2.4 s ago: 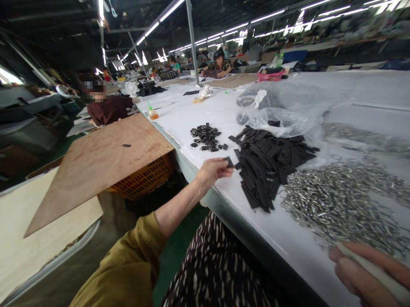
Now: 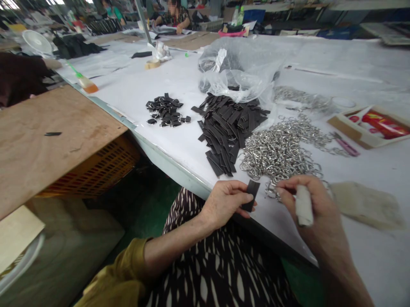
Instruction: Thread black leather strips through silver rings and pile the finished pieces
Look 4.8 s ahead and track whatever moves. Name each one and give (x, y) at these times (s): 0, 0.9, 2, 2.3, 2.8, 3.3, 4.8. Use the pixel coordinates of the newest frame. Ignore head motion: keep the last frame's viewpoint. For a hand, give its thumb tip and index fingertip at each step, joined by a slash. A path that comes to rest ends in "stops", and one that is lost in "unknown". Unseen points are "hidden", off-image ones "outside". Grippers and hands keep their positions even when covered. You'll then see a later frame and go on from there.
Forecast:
awl with white wrapped handle: (304, 205) (305, 215) (254, 223) (261, 227) (272, 214) stops
black leather strip: (250, 196) (259, 207) (239, 188) (241, 187) (242, 191) (243, 193) (243, 199)
silver metal ring: (279, 193) (258, 207) (242, 188) (244, 194) (244, 203) (245, 204) (246, 209)
left hand: (255, 197)/(257, 196) (251, 211)/(264, 194) (242, 186)/(238, 180) (242, 192)/(240, 184) (247, 197)/(248, 196) (246, 198)/(250, 197) (251, 206)/(253, 207)
right hand: (280, 191)/(285, 186) (271, 197)/(274, 195) (250, 208)/(242, 208) (250, 204)/(249, 204) (249, 197)/(257, 197) stops

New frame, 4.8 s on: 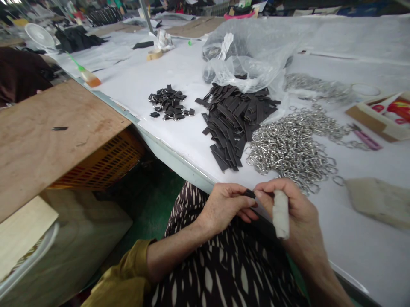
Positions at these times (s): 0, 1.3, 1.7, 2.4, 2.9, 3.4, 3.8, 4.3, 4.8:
awl with white wrapped handle: (281, 213) (278, 212) (281, 213) (277, 211) (277, 211) (313, 218) outside outside outside
left hand: (259, 202)/(261, 203) (260, 200)/(258, 201) (257, 196)/(254, 197) (257, 196)/(252, 196) (256, 195)/(254, 196) (255, 196)/(256, 199) (259, 196)/(254, 198) (259, 194)/(257, 197) (264, 197)/(259, 199)
right hand: (259, 193)/(264, 193) (256, 194)/(261, 193) (259, 194)/(263, 193) (257, 193)/(261, 193) (255, 193)/(260, 193) (277, 194)/(284, 194) (382, 205)/(356, 194) outside outside

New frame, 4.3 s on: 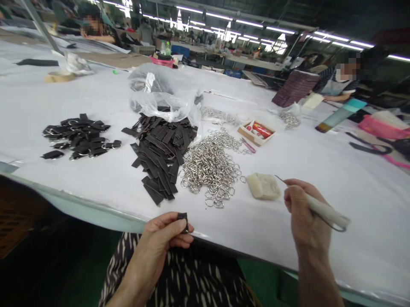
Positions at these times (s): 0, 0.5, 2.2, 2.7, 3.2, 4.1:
awl with white wrapped handle: (319, 208) (322, 206) hidden (239, 219) (237, 220) (230, 221)
left hand: (189, 220)/(189, 223) (192, 221)/(191, 223) (184, 221)/(185, 221) (183, 225)/(185, 225) (182, 226)/(184, 226) (181, 224)/(179, 226)

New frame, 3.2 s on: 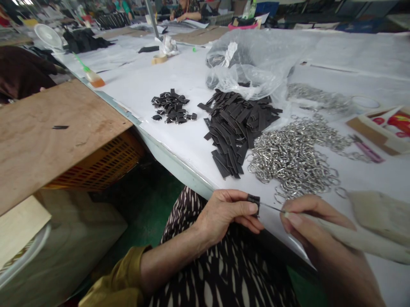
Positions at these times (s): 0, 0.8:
awl with white wrapped handle: (352, 239) (342, 234)
right hand: (286, 212)/(288, 218) (300, 214)/(305, 220)

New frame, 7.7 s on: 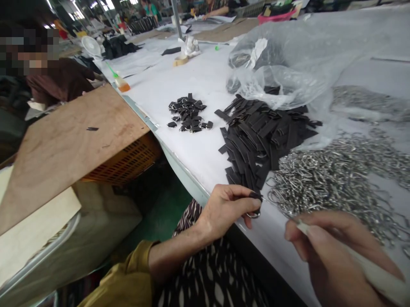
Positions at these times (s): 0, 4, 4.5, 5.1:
black leather strip: (255, 199) (199, 121) hidden hidden
silver metal ring: (254, 212) (200, 122) hidden hidden
black leather strip: hidden hidden (236, 186) (252, 197)
left hand: (263, 202)/(263, 207) (204, 127)/(206, 117) (230, 186)/(242, 184) (255, 192)/(261, 192)

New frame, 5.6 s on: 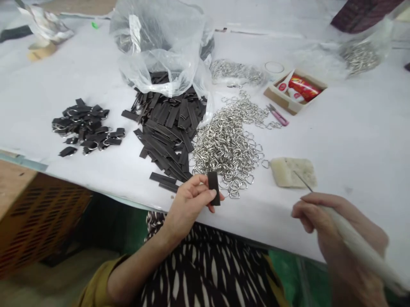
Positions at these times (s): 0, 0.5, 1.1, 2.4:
awl with white wrapped handle: (351, 239) (244, 218) (265, 215) (229, 231)
black leather strip: (213, 188) (209, 194) (216, 199) (204, 186)
silver metal ring: hidden (231, 192) (226, 192) (203, 181)
left hand: (216, 191)/(216, 188) (213, 194)/(216, 192) (218, 200)/(227, 201) (206, 188)/(207, 178)
right hand: (294, 202)/(295, 201) (239, 195)/(231, 194) (233, 190)/(235, 188) (221, 205)/(215, 209)

